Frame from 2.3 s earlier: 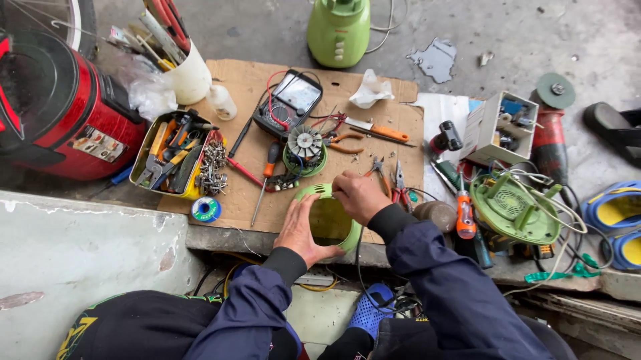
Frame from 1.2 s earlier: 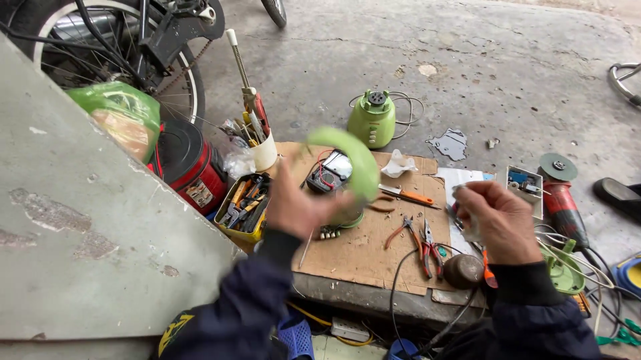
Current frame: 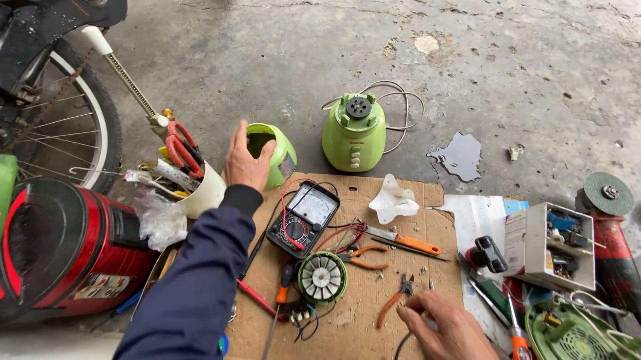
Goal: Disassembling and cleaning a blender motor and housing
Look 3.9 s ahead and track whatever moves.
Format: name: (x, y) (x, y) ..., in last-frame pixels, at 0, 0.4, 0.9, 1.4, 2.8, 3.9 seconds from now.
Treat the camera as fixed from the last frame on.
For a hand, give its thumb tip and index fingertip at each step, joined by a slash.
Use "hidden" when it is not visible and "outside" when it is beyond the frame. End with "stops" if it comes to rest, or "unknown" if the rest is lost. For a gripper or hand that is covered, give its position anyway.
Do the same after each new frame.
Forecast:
blender motor with green mount: (322, 278) (322, 278) (322, 278) (322, 278) (316, 274) (342, 280)
left hand: (271, 147)/(245, 126) (262, 241)/(244, 219) (323, 343)/(310, 316) (296, 352)/(266, 323) (257, 348)/(224, 327) (317, 266)/(315, 273)
right hand: (405, 316)/(411, 321) (392, 331)/(393, 314) (376, 332)/(379, 314) (373, 335)/(376, 316) (296, 302)/(308, 261) (363, 316)/(363, 274)

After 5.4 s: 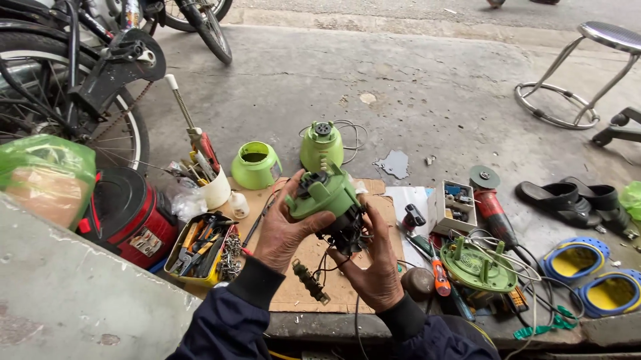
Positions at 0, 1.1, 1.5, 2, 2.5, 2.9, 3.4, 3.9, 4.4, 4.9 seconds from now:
blender motor with green mount: (329, 205) (282, 195) (277, 204) (275, 211) (258, 236) (260, 241) (260, 241) (257, 237) (262, 241) (274, 248)
left hand: (328, 223)/(307, 171) (258, 181)/(273, 177) (247, 187)/(269, 190) (253, 199)/(266, 192) (238, 235)/(245, 229) (244, 239)/(240, 228) (245, 238)/(242, 228) (240, 234)/(238, 224) (247, 235)/(242, 226) (260, 242)/(255, 237)
right hand: (330, 256)/(364, 204) (337, 220)/(322, 210) (318, 226)/(309, 210) (322, 230)/(310, 234) (301, 249)/(289, 258) (307, 248)/(295, 261) (309, 245)/(295, 269) (288, 258)/(294, 238) (299, 262)/(304, 242) (306, 272)/(307, 259)

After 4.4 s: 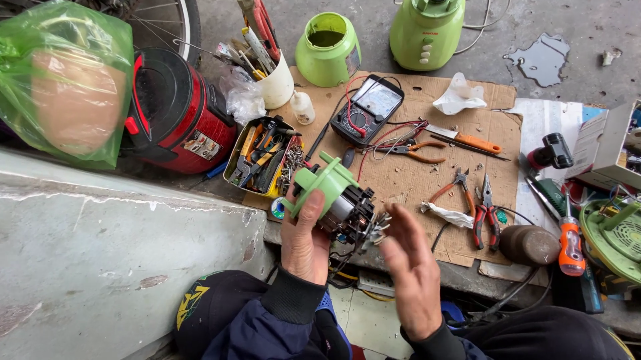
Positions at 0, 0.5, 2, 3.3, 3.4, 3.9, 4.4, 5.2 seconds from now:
blender motor with green mount: (335, 201) (349, 203) (349, 202) (347, 217) stops
left hand: (318, 203)/(308, 171) (333, 203)/(324, 182) (333, 199)/(332, 188) (337, 210)/(323, 195) (338, 210)/(324, 195) (328, 208)/(327, 201) (331, 210)/(330, 203) (332, 212)/(330, 201)
right hand: (385, 246)/(392, 207) (389, 245)/(389, 218) (371, 255)/(401, 211) (397, 231)/(378, 259) (393, 236)/(378, 257) (358, 276)/(376, 240) (402, 256)/(401, 224) (400, 260)/(403, 227)

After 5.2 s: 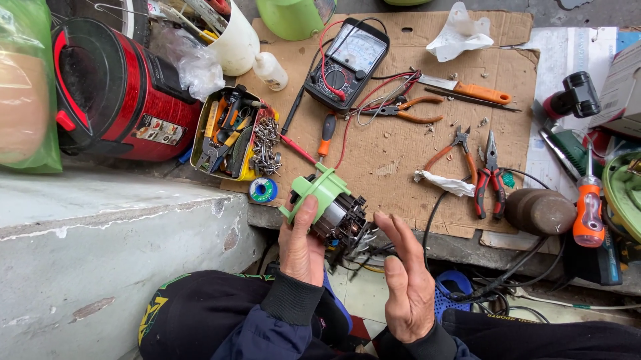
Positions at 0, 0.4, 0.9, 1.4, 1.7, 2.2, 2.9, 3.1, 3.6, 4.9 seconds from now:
blender motor with green mount: (329, 207) (330, 208) (325, 206) (322, 210) (323, 209) (314, 218) (321, 322) (296, 339) (288, 339) (312, 292)
left hand: (309, 205)/(311, 188) (309, 207)/(311, 189) (298, 204)/(311, 186) (285, 203)/(310, 187) (280, 210)/(312, 186) (250, 217)/(307, 180) (246, 310)/(302, 258) (223, 307)/(286, 271) (211, 318)/(279, 272) (241, 290)/(288, 252)
right hand: (387, 261)/(392, 220) (387, 247)/(392, 212) (371, 256)/(381, 217) (377, 264)/(400, 223) (339, 277)/(381, 228) (337, 279)/(359, 252) outside outside outside outside/(380, 304)

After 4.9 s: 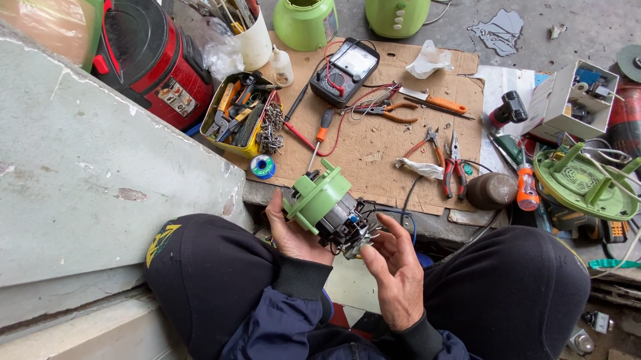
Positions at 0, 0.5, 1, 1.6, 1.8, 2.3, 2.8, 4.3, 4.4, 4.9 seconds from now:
right hand: (364, 254)/(379, 218) (373, 246)/(376, 217) (358, 261)/(382, 217) (355, 264)/(384, 218) (353, 267)/(383, 220) stops

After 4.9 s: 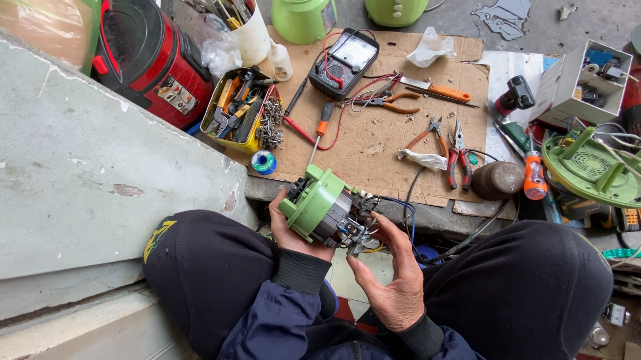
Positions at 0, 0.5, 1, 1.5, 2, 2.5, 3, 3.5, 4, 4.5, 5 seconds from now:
blender motor with green mount: (327, 210) (326, 207) (335, 200) (339, 198) (339, 195) (384, 172) (379, 149) (379, 148) (384, 154) (378, 156) (346, 155)
left hand: (282, 193)/(314, 177) (288, 194)/(316, 178) (285, 190)/(320, 179) (297, 194)/(322, 181) (343, 213)/(312, 165) (411, 209)/(356, 135) (401, 179)/(363, 118) (399, 176)/(363, 117) (399, 184)/(375, 123) (397, 181)/(365, 121) (334, 135)/(323, 137)
right hand: (351, 265)/(378, 217) (353, 259)/(380, 216) (361, 253)/(384, 214) (355, 254)/(384, 215) (413, 276)/(404, 256) (446, 150)/(427, 147) (393, 161)/(404, 136) (400, 153)/(407, 128) (389, 158)/(397, 143) (406, 151)/(409, 126) (448, 178)/(430, 180)

